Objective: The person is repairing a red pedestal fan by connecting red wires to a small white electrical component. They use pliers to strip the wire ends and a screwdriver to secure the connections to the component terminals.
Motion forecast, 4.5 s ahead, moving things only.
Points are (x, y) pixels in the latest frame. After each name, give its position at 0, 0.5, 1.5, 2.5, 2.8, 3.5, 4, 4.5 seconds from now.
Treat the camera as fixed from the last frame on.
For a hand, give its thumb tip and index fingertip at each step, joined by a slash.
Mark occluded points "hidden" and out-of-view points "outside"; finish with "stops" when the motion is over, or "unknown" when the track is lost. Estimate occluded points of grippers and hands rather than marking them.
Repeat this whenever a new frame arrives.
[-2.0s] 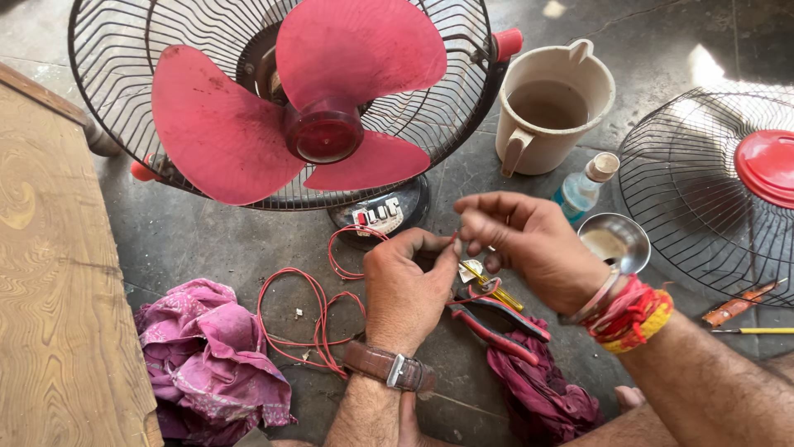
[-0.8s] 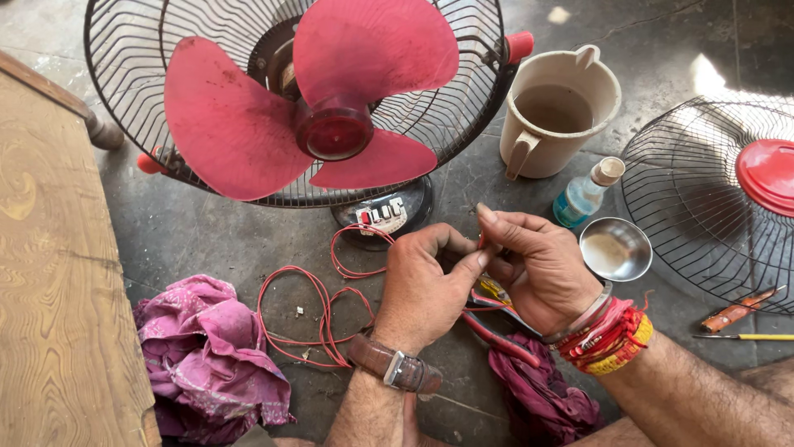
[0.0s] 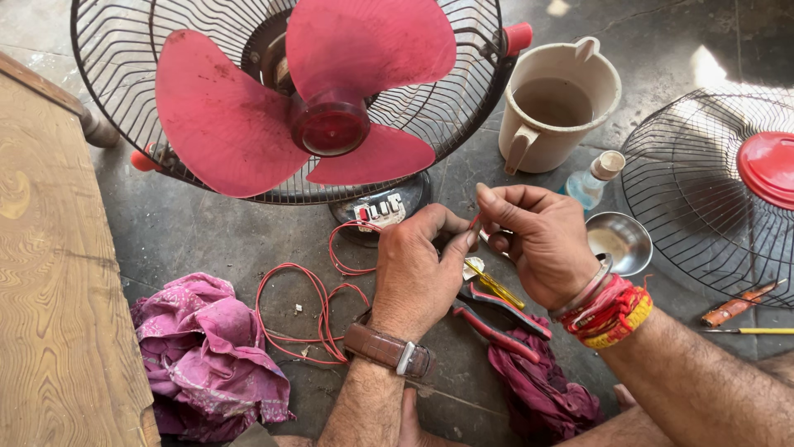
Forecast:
red and black pliers: (489, 317) (489, 317) (497, 310) (487, 255) (484, 257) (492, 254) (472, 276) (475, 266)
left hand: (471, 234)/(467, 235) (435, 224)/(431, 231) (411, 203)/(411, 195) (447, 223)/(449, 215) (447, 231)/(448, 222) (450, 209)/(459, 228) (420, 220)/(447, 234) (432, 219)/(440, 233)
right hand: (491, 194)/(485, 206) (504, 200)/(493, 224) (491, 342)/(499, 340) (516, 308)/(489, 249) (514, 305)/(494, 253) (482, 299)/(496, 265) (477, 327)/(479, 279) (476, 326)/(476, 293)

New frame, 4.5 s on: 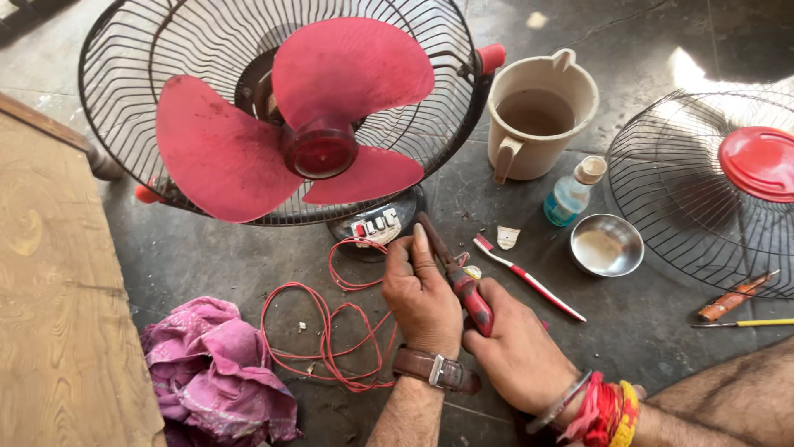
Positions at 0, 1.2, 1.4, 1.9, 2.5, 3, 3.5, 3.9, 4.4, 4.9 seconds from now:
red and black pliers: (459, 278) (477, 268) (478, 260) (466, 271) (460, 276) (462, 276) (463, 281) (462, 311) (464, 302) (459, 299)
left hand: (419, 235)/(429, 247) (430, 226)/(438, 233) (423, 234)/(433, 230) (411, 226)/(421, 217) (411, 230)/(419, 217) (411, 229)/(421, 219) (413, 226)/(424, 227) (383, 219)/(394, 227) (399, 229)/(411, 236) (407, 230)/(418, 239)
right hand: (469, 336)/(468, 303) (479, 311)/(467, 299) (492, 295)/(476, 279) (472, 311)/(475, 281) (466, 315)/(471, 290) (462, 310)/(473, 291) (454, 322)/(475, 303) (451, 348)/(460, 346) (471, 337)/(461, 321) (467, 330)/(458, 322)

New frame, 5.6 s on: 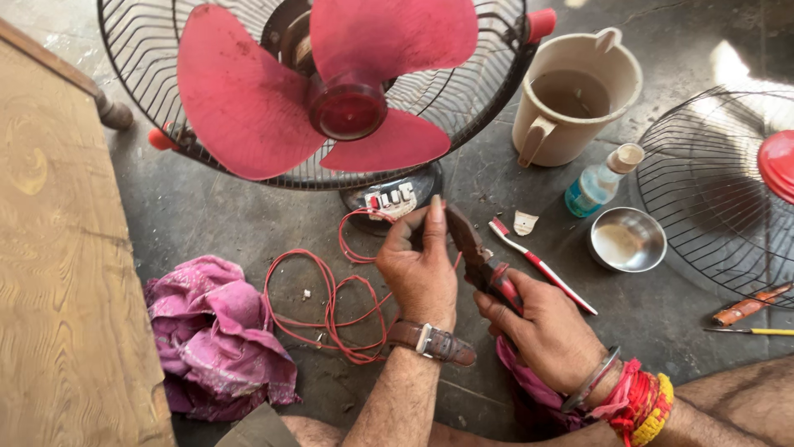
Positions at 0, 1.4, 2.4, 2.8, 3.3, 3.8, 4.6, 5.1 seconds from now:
red and black pliers: (484, 267) (489, 275) (537, 211) (528, 206) (529, 217) (503, 252) (497, 263) (485, 269)
left hand: (436, 207)/(444, 214) (453, 209)/(451, 217) (457, 221)/(460, 237) (472, 230)/(468, 238) (463, 230)/(469, 242) (429, 202)/(434, 211) (423, 203)/(420, 210) (421, 209)/(416, 212)
right hand: (474, 302)/(481, 294) (464, 306)/(465, 292) (507, 247)/(510, 241) (488, 244)/(490, 231) (484, 247)/(491, 229) (491, 284)/(480, 276) (497, 293)/(517, 284) (479, 296)/(500, 293)

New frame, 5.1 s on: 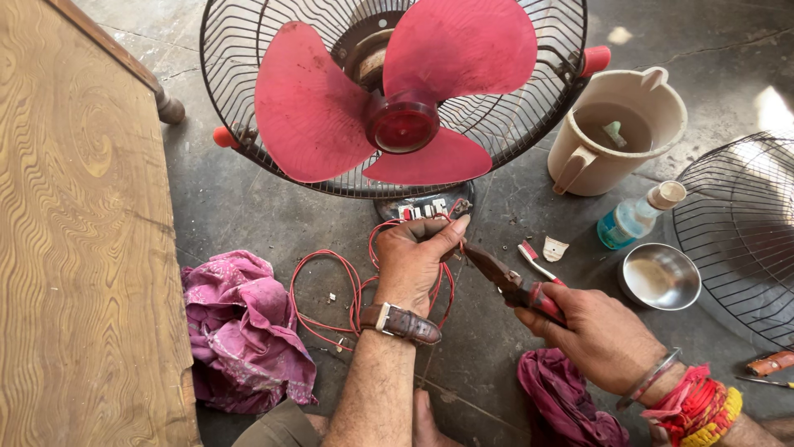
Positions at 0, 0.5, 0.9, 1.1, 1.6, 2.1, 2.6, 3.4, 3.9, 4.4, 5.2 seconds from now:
red and black pliers: (521, 289) (520, 290) (519, 289) (519, 290) (511, 296) (501, 307) (494, 292) (497, 304) (492, 302) (493, 303) (477, 332)
left hand: (463, 224)/(457, 226) (462, 226)/(459, 229) (462, 226)/(457, 230) (462, 227)/(457, 230) (464, 235)/(457, 236) (460, 240)/(452, 241) (458, 216)/(457, 227) (461, 231)/(455, 237) (461, 218)/(457, 222) (460, 207)/(456, 215) (445, 226)/(446, 239)
right hand: (514, 316)/(534, 314) (515, 315)/(534, 309) (516, 315)/(535, 310) (515, 315)/(534, 311) (505, 330)/(527, 320) (490, 346)/(506, 332) (480, 333)/(489, 335) (496, 347)/(486, 330) (483, 341)/(489, 347) (482, 342)/(475, 332) (463, 356)/(468, 373)

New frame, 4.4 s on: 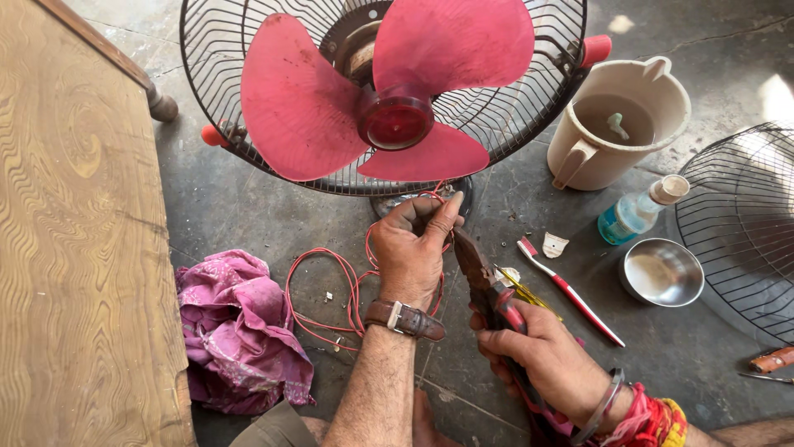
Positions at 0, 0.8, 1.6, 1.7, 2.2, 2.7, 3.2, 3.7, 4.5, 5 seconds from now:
red and black pliers: (493, 298) (478, 328) (511, 294) (499, 296) (495, 310) (526, 326) stops
red electrical wire: (356, 286) (356, 293) (350, 297) (347, 297) (348, 297) (352, 299) (354, 310) (358, 309) (400, 292) (379, 282)
left hand: (457, 202)/(453, 210) (443, 220)/(444, 234) (432, 211)/(436, 214) (431, 210)/(434, 211) (446, 217)/(437, 211) (474, 226)/(464, 225) (481, 223)/(479, 216) (502, 197)/(501, 215) (535, 169)/(529, 175) (508, 181)/(509, 197)
right hand: (481, 339)/(474, 329) (462, 354)/(468, 371) (503, 339)/(516, 305) (503, 345)/(517, 303) (507, 356)/(511, 297) (491, 271)/(504, 240) (510, 203)/(510, 196) (513, 197)/(514, 185) (539, 160)/(524, 176) (514, 178)/(508, 181)

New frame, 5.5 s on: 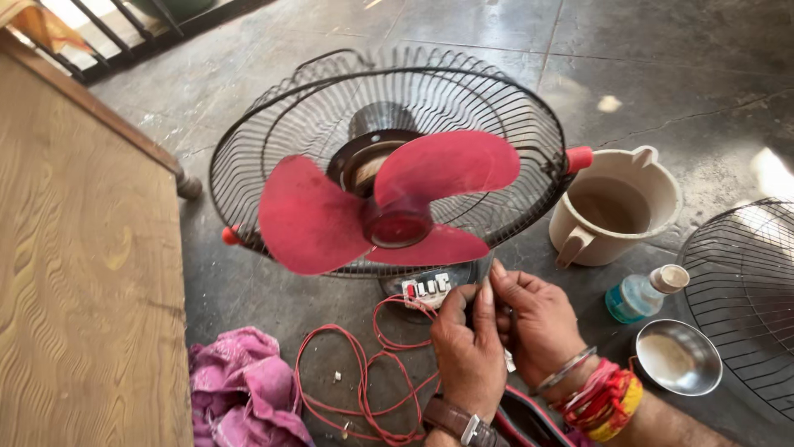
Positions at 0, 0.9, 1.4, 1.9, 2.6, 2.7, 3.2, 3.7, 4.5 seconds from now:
right hand: (501, 268)/(496, 292) (499, 285)/(493, 292) (496, 282)/(486, 285) (509, 274)/(508, 287) (495, 284)/(484, 284) (490, 291)/(488, 292) (504, 274)/(492, 287) (518, 261)/(517, 277) (523, 266)/(516, 271)

